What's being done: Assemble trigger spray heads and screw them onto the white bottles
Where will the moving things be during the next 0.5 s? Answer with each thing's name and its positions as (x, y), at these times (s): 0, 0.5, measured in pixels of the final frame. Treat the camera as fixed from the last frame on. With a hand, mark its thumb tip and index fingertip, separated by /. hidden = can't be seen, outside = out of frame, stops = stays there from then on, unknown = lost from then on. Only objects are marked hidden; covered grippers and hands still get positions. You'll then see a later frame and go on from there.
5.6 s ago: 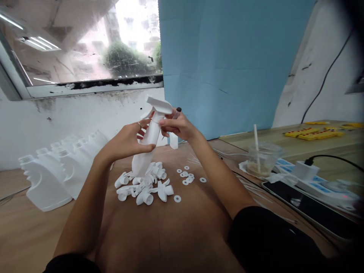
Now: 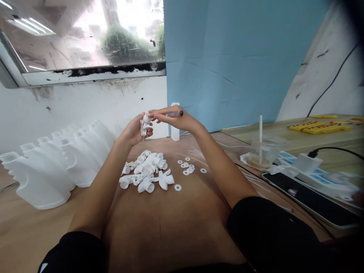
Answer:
small screwdriver: (167, 114) (172, 109)
left hand: (147, 113)/(151, 119) (143, 106)/(147, 112)
right hand: (155, 117)/(149, 118) (158, 108)/(153, 113)

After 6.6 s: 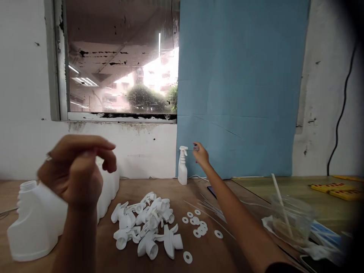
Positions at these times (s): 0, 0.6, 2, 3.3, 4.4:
small screwdriver: (196, 148) (194, 146) (197, 152) (230, 148) (224, 148)
white plastic bottle: (183, 171) (186, 174) (158, 183) hidden (81, 223)
white trigger spray head: (184, 150) (183, 147) (177, 137) (228, 124) (221, 126)
thin translucent dip tube: hidden hidden hidden (209, 167) (198, 157)
right hand: (194, 151)/(192, 144) (186, 147)/(186, 145) (180, 150)/(179, 148) (233, 128)/(218, 128) (220, 130)/(213, 133)

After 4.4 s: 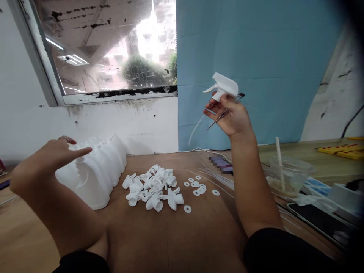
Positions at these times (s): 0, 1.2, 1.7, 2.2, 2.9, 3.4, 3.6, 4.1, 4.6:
small screwdriver: (226, 111) (200, 140) (201, 124) (179, 131) (178, 131) (180, 131) (184, 130) (181, 131) (178, 134)
white trigger spray head: (223, 86) (156, 127) (151, 134) (154, 135) (154, 135) (154, 132) (157, 134) stops
left hand: (90, 147)/(75, 145) (156, 120)/(154, 122) (153, 123)/(151, 128) (157, 124)/(152, 128) (155, 123)/(151, 127) (155, 121)/(150, 125) (161, 122)/(155, 127) (161, 127)/(157, 132) (159, 126)/(155, 130)
right hand: (222, 90)/(215, 96) (185, 145)/(194, 148) (194, 112)/(191, 128) (177, 133)/(169, 134) (172, 133)/(164, 135) (175, 133)/(165, 136) (180, 131)/(172, 134) (178, 132)/(172, 136) (173, 135)/(168, 139)

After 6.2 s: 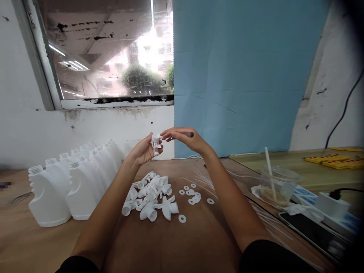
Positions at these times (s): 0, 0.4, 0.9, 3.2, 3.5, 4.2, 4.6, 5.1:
small screwdriver: (178, 136) (173, 142) (185, 149) hidden hidden hidden hidden hidden
white trigger spray head: (156, 143) (156, 143) (154, 157) hidden hidden hidden hidden hidden
white trigger spray head: (168, 208) (168, 208) (168, 208) hidden (172, 211) (175, 217) stops
white ring gasket: (182, 218) (182, 218) (182, 218) hidden (179, 213) (177, 203) (170, 211) hidden
left hand: (154, 132)/(160, 137) (153, 132)/(160, 135) (160, 159)/(158, 154) (198, 233)/(204, 220) (178, 223)/(176, 207) (173, 228)/(176, 204) (172, 229)/(173, 204) (174, 234)/(175, 219)
right hand: (172, 133)/(164, 137) (165, 143)/(156, 140) (177, 158)/(174, 160) unknown

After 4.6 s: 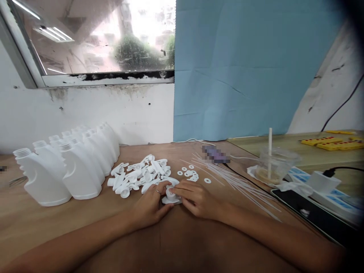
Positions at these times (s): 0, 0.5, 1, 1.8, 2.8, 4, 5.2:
white trigger spray head: (172, 196) (174, 197) (175, 198) (175, 199) stops
thin translucent dip tube: hidden hidden hidden hidden hidden (196, 152) (176, 160)
left hand: (170, 205)/(172, 184) (172, 209)/(173, 196) (173, 206)/(174, 195) (172, 207)/(173, 199) (172, 206)/(175, 195) (172, 209)/(177, 191) (173, 210)/(177, 190)
right hand: (182, 196)/(170, 194) (180, 209)/(172, 196) (179, 205)/(174, 195) (179, 204)/(174, 198) (204, 168)/(206, 171) (186, 177)/(187, 177) (175, 190)/(179, 195)

